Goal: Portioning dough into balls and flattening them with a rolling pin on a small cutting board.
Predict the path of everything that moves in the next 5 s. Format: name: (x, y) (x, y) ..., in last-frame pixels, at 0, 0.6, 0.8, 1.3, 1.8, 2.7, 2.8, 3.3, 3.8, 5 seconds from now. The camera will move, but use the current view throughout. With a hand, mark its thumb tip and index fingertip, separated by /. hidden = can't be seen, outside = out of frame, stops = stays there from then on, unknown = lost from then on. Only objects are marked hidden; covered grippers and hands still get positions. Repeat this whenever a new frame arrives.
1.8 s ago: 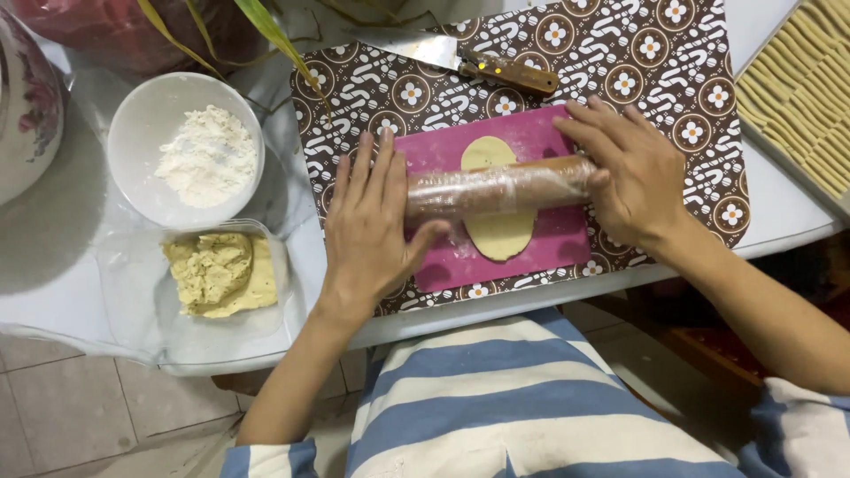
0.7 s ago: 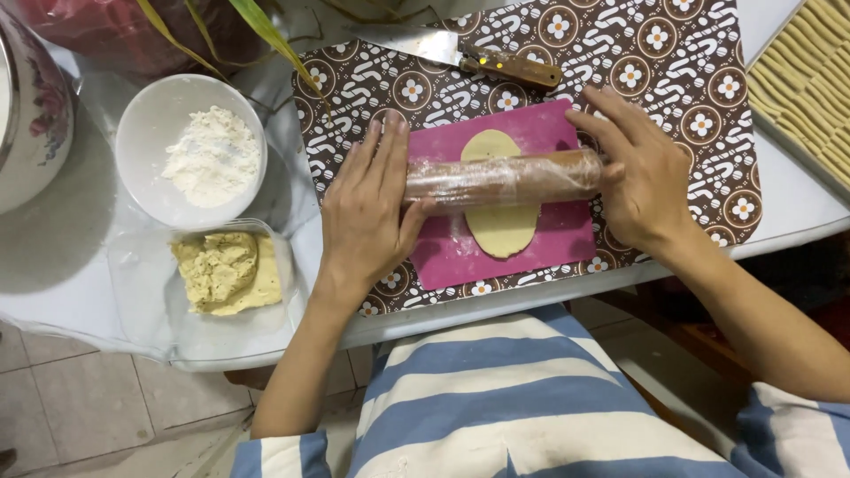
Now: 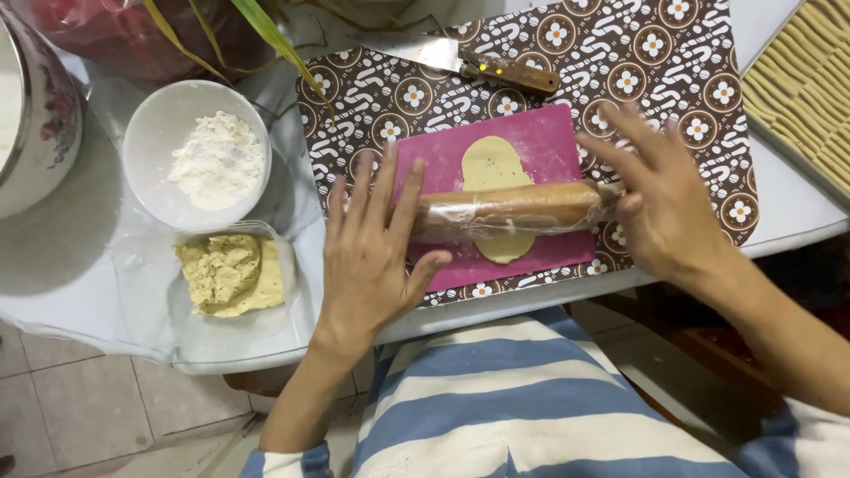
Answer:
plastic-wrapped wooden rolling pin: (502, 211) (505, 216) (507, 226) (505, 255) (503, 216) (494, 158) (495, 162) (499, 198) (499, 228) (491, 172)
left hand: (451, 258)/(418, 162) (440, 182)/(426, 122) (444, 204)/(431, 142) (452, 266)/(444, 205) (435, 190)/(421, 116) (394, 65)/(385, 52) (402, 75)/(392, 55) (437, 155)/(425, 93) (446, 231)/(435, 158) (386, 85)/(384, 68)
right hand: (624, 196)/(583, 134) (608, 153)/(557, 115) (604, 179)/(556, 132) (575, 259)/(553, 189) (611, 155)/(569, 112) (627, 15)/(573, 39) (626, 29)/(573, 57) (612, 124)/(569, 106) (584, 216)/(552, 154) (609, 55)/(571, 61)

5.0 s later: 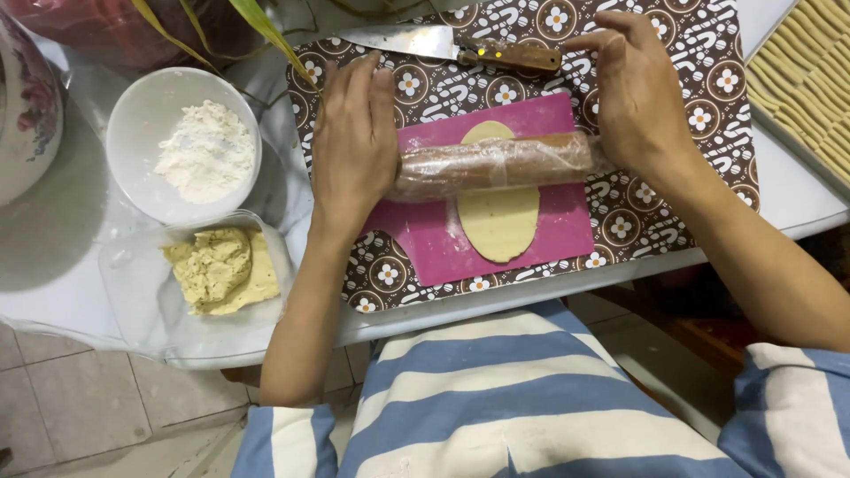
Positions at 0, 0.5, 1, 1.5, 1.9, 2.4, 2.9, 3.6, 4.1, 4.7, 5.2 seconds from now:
plastic-wrapped wooden rolling pin: (490, 166) (490, 156) (495, 192) (497, 220) (497, 245) (497, 216) (492, 176) (493, 173) (496, 205) (497, 241) (495, 263)
left hand: (380, 76)/(379, 58) (389, 61)/(387, 46) (432, 151)/(423, 88) (441, 217)/(431, 149) (452, 277)/(441, 204) (452, 214)/(438, 140) (426, 119)/(411, 69) (429, 124)/(413, 68) (443, 208)/(430, 131) (457, 285)/(442, 210) (457, 325)/(451, 271)
right hand: (614, 44)/(572, 50) (621, 23)/(573, 42) (606, 121)/(567, 91) (580, 201)/(565, 138) (572, 244)/(565, 171) (599, 180)/(568, 128) (604, 78)/(574, 59) (609, 70)/(576, 61) (585, 168)/(572, 111) (575, 247)/(569, 171) (578, 299)/(559, 219)

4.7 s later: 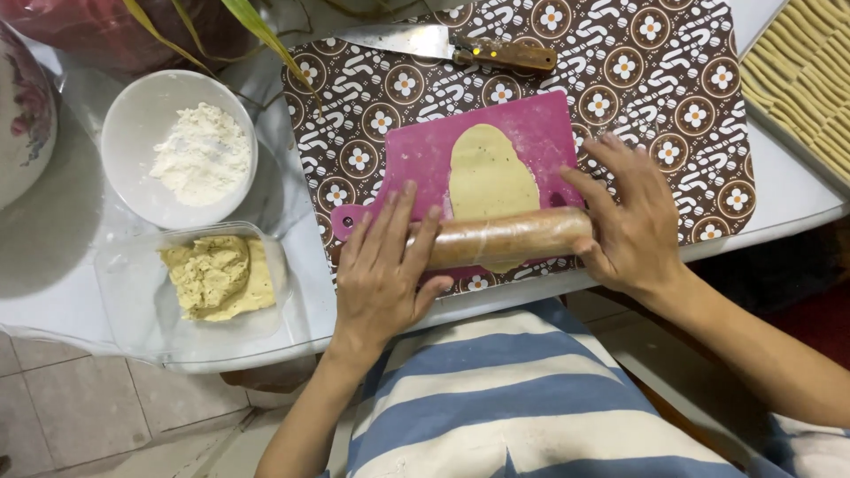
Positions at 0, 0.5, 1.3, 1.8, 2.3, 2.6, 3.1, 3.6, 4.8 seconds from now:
plastic-wrapped wooden rolling pin: (494, 239) (493, 261) (481, 166) (473, 155) (473, 154) (476, 149) (478, 151) (477, 152) (478, 190)
left hand: (455, 283)/(438, 209) (456, 323)/(448, 270) (427, 138)/(404, 80) (377, 141)/(378, 75) (504, 311)/(525, 285) (465, 208)/(427, 130) (397, 121)/(386, 169) (461, 201)/(428, 123) (409, 217)/(379, 140)
right hand: (572, 244)/(565, 168) (576, 296)/(556, 216) (590, 70)/(563, 46) (592, 40)/(565, 39) (577, 32)/(567, 42) (583, 37)/(563, 48) (573, 49)/(553, 44) (571, 49)/(555, 39) (564, 158)/(550, 94)

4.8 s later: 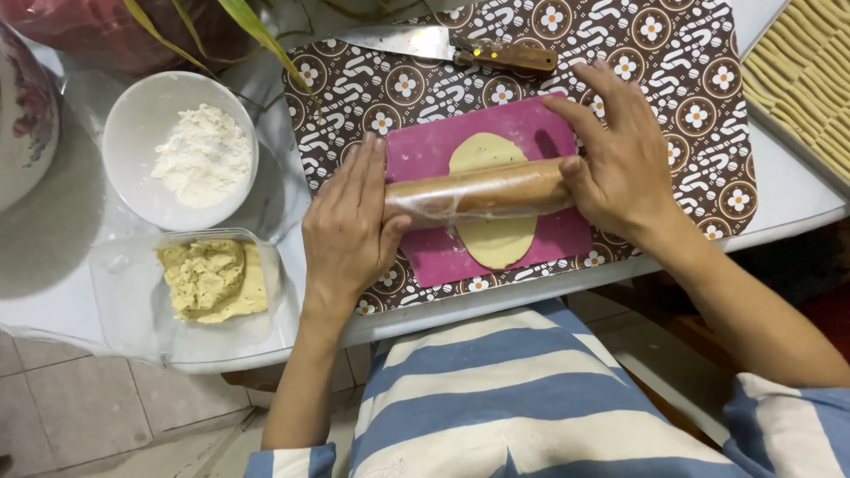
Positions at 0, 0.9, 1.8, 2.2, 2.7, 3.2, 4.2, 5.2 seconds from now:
plastic-wrapped wooden rolling pin: (479, 193) (483, 233) (482, 237) (484, 231) (484, 200) (481, 199) (480, 192) (478, 166)
flat oval piece of dough: (493, 199) (496, 208) (479, 213) (487, 201) (491, 195) stops
left hand: (410, 219)/(381, 143) (425, 292)/(399, 222) (428, 296)/(406, 227) (423, 273)/(405, 210) (424, 222)/(399, 175) (450, 262)/(411, 166) (373, 184)/(362, 194) (444, 205)/(397, 155)
right hand: (565, 162)/(552, 97) (563, 235)/(557, 170) (487, 203)/(490, 198) (493, 196)/(474, 166) (484, 142)/(473, 116) (554, 252)/(527, 165) (536, 236)/(521, 192) (523, 181)/(516, 135)

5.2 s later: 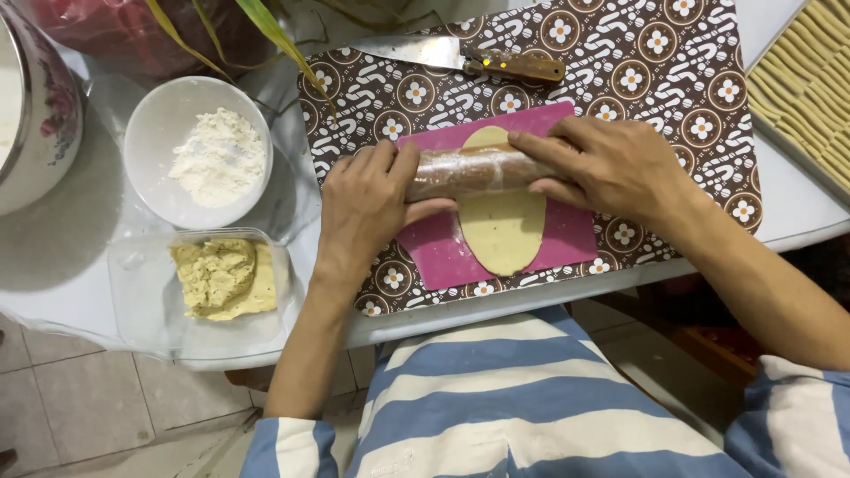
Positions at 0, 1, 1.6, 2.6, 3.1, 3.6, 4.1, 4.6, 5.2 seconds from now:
plastic-wrapped wooden rolling pin: (486, 170) (496, 183) (496, 195) (497, 236) (496, 246) (493, 191) (490, 155) (496, 188) (496, 184)
left hand: (452, 207)/(407, 158) (451, 192)/(435, 145) (440, 182)/(429, 124) (454, 267)/(456, 216) (456, 283)/(460, 232) (435, 176)/(424, 122) (421, 102)/(407, 56) (439, 178)/(426, 111) (437, 172)/(424, 113)
right hand: (530, 186)/(524, 141) (559, 184)/(528, 146) (562, 157)/(539, 128) (559, 246)/(549, 193) (550, 272)/(545, 208) (562, 147)/(545, 105) (578, 47)/(560, 48) (581, 134)/(570, 96) (570, 139)/(559, 114)

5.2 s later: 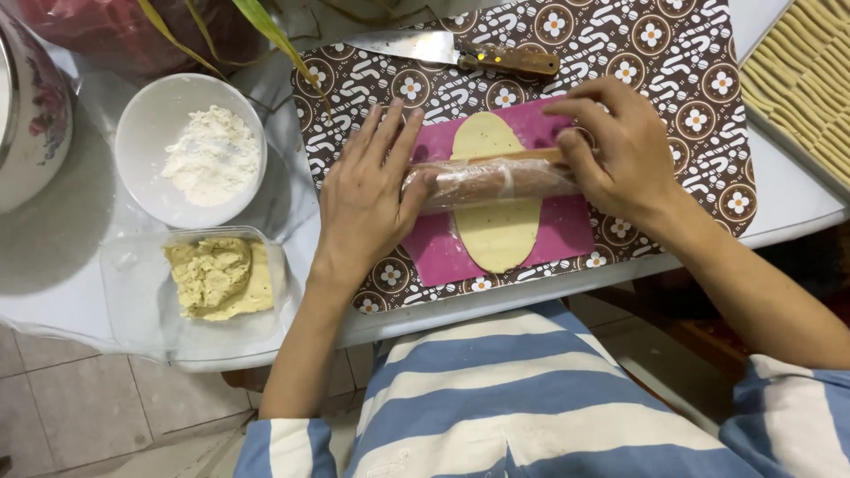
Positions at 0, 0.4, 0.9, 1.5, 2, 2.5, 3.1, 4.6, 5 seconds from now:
plastic-wrapped wooden rolling pin: (491, 179) (485, 163) (478, 139) (505, 239) (503, 211) (505, 171) (495, 146) (405, 157) (377, 187)
left hand: (432, 168)/(418, 109) (412, 130)/(388, 82) (393, 133)/(373, 73) (462, 267)/(445, 197) (443, 205)/(434, 152) (419, 127)/(400, 72) (389, 65)/(368, 36) (354, 198)/(344, 79) (297, 147)/(307, 120)
right hand: (564, 133)/(553, 108) (539, 195)/(521, 130) (544, 157)/(518, 109) (562, 266)/(550, 209) (569, 201)/(550, 134) (597, 84)/(551, 56) outside/(572, 25) (488, 247)/(484, 152) (517, 284)/(480, 226)

